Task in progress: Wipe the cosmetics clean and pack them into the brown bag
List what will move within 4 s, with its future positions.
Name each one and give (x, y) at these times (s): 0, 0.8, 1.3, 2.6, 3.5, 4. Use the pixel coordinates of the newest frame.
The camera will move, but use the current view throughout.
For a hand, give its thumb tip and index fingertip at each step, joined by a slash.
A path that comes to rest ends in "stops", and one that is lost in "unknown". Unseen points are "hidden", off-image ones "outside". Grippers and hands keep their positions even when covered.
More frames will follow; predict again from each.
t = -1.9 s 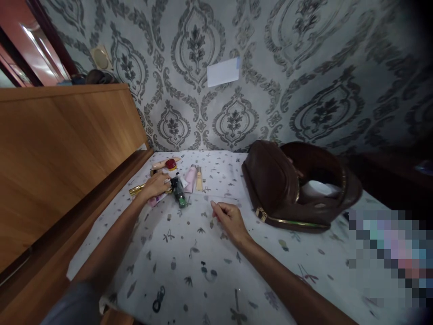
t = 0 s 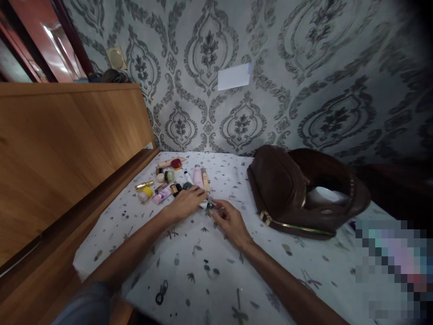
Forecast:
dark green bottle: (198, 196) (204, 206) (210, 214) (208, 217) (213, 215) (221, 220)
white wipe: (204, 205) (228, 226) (198, 196) (195, 199) (202, 206) (221, 208)
left hand: (201, 205)/(207, 202) (228, 227)/(229, 214) (200, 194)/(197, 200) (197, 196)/(192, 204) (206, 210)/(208, 202) (217, 223)/(223, 209)
right hand: (211, 210)/(210, 202) (224, 226)/(225, 228) (222, 227)/(220, 222) (224, 230)/(220, 221) (226, 227)/(222, 219) (229, 229)/(226, 223)

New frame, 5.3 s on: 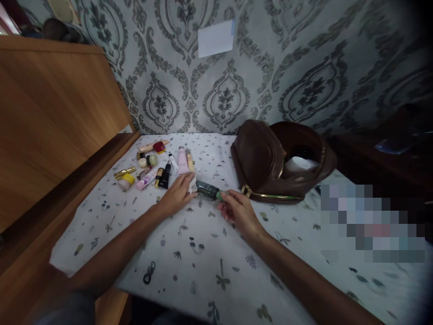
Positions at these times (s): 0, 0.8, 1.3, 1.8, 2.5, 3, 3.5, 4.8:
dark green bottle: (208, 190) (201, 185) (213, 193) (339, 184) (319, 127) (276, 143) hidden (289, 109)
white wipe: (193, 185) (206, 203) (185, 197) (231, 191) (268, 168) stops
left hand: (197, 192)/(197, 175) (212, 191)/(220, 193) (189, 179)/(195, 183) (239, 170)/(242, 172) (278, 161)/(293, 150) stops
right hand: (217, 192)/(221, 201) (215, 198)/(212, 186) (224, 199)/(218, 189) (365, 174)/(340, 175) (330, 107)/(326, 112) (275, 139)/(274, 139) (278, 140)/(275, 142) (267, 130)/(262, 129)

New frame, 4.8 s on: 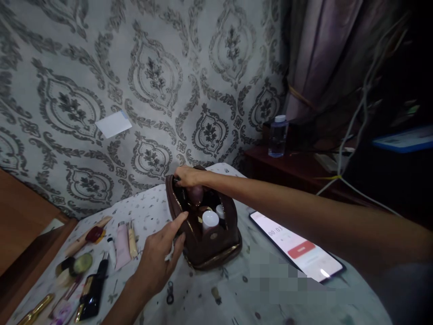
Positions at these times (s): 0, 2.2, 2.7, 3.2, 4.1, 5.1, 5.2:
dark green bottle: (187, 162) (191, 222) (183, 189) hidden hidden (196, 216) (195, 216)
white wipe: (170, 253) (125, 320) (144, 301) (154, 283) (169, 254) (172, 260) (173, 260)
left hand: (181, 235)/(187, 213) (135, 307)/(142, 285) (159, 277)/(166, 252) (180, 237)/(185, 221) (181, 239)/(183, 218) (183, 243)/(187, 219) (183, 244)/(187, 218)
right hand: (178, 185)/(178, 183) (181, 187)/(181, 184) (177, 182)/(175, 181) (180, 179)/(182, 178) (194, 219)/(195, 220) stops

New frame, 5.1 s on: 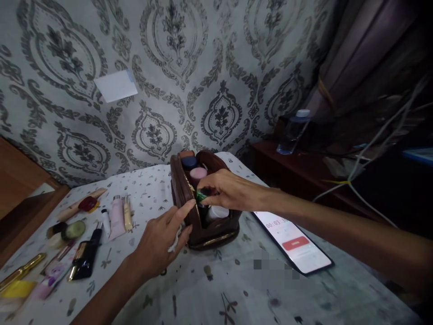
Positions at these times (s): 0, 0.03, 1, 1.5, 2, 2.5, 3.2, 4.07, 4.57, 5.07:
white wipe: (176, 240) (176, 240) (173, 238) (175, 241) (173, 243) (136, 268) (136, 272) (113, 270) (90, 281) (61, 297)
pink and white tube with purple print: (50, 282) (50, 282) (50, 282) (50, 282) (50, 282) (50, 282) (50, 282) (50, 282) (70, 276) (92, 269)
left hand: (187, 225)/(195, 202) (187, 226)/(195, 201) (184, 228)/(180, 195) (186, 233)/(182, 197) (185, 238)/(177, 199) (150, 258)/(149, 229) (141, 266)/(147, 252) (111, 264)/(114, 261) (50, 278)/(49, 267) (73, 293)/(76, 278)
right hand: (202, 201)/(203, 202) (202, 201)/(203, 202) (203, 196)/(200, 196) (200, 196)/(196, 196) (200, 198)/(197, 192) (207, 195)/(211, 206) (175, 321)/outside (88, 299)/(106, 289) (90, 305)/(101, 297) (98, 292)/(110, 280)

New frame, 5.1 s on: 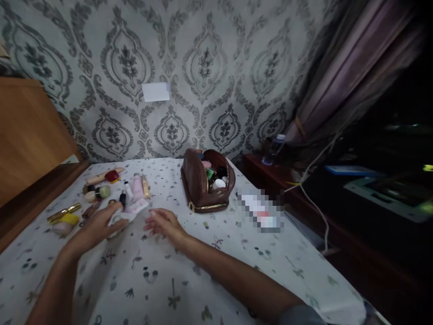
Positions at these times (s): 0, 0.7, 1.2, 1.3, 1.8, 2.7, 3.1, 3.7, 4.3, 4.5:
white wipe: (116, 219) (156, 229) (148, 222) (143, 218) (131, 212) (144, 223) (149, 225) (148, 238) (152, 237) (158, 240)
pink and white tube with purple print: (134, 209) (168, 219) (158, 248) (157, 240) (160, 221) (162, 222) (168, 227) (163, 257) (174, 231) (213, 189)
left hand: (126, 218)/(122, 213) (166, 225)/(163, 219) (158, 215)/(151, 226) (152, 211)/(147, 222) (134, 200)/(136, 207) (157, 211)/(155, 227) (157, 215)/(158, 220) (158, 214)/(157, 230) (157, 210)/(154, 227) (163, 214)/(158, 228)
right hand: (150, 212)/(148, 216) (167, 219)/(166, 232) (156, 246)/(153, 240) (154, 251)/(150, 230) (162, 229)/(164, 221) (162, 227)/(166, 216) (169, 220)/(167, 221) (156, 255)/(156, 251) (175, 223)/(174, 217) (216, 183)/(216, 181)

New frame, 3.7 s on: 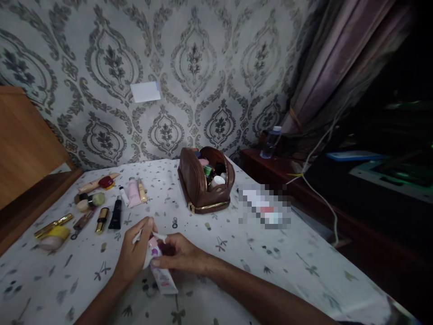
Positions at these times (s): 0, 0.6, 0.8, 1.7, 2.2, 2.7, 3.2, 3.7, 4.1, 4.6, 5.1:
white wipe: (143, 246) (149, 244) (156, 246) (159, 245) (160, 246) (161, 243) (162, 245) stops
pink and white tube with purple print: (161, 266) (171, 236) (211, 186) (212, 176) (209, 182) stops
left hand: (153, 219)/(153, 236) (152, 214)/(150, 232) (159, 217)/(155, 234) (163, 219)/(159, 234) (165, 220)/(161, 235) (166, 219)/(162, 235) (166, 220)/(163, 234) (167, 220)/(164, 234) (167, 221)/(165, 234) (166, 223)/(165, 236) (163, 221)/(166, 234)
right hand: (152, 264)/(154, 260) (171, 227)/(171, 219) (214, 179)/(213, 177) (210, 174)/(212, 169) (208, 180)/(205, 180) (211, 182)/(205, 176) (212, 183)/(206, 182) (211, 168)/(201, 168) (204, 174)/(201, 174) (201, 184)/(205, 179) (209, 163)/(206, 168)

